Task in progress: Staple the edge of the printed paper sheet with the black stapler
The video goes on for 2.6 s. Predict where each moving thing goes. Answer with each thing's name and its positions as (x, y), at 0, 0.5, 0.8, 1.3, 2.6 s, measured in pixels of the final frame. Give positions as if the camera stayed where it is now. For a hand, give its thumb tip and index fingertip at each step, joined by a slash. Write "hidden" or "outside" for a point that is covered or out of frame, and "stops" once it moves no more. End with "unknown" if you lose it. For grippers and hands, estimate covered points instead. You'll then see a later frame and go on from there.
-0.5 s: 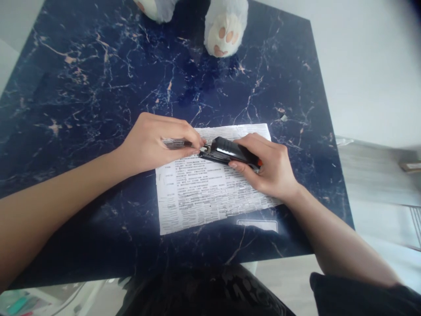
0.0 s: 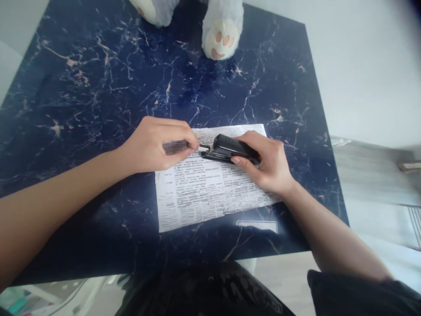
black stapler: (232, 150) (216, 172) (214, 161) (260, 173) (260, 173)
left hand: (196, 149)/(198, 154) (202, 175)/(204, 159) (195, 165)/(193, 141) (184, 120)/(186, 133) (171, 114)/(175, 123)
right hand: (232, 159)/(231, 150) (220, 185)/(213, 169) (214, 175)/(219, 165) (276, 122)/(274, 134) (231, 139)/(233, 123)

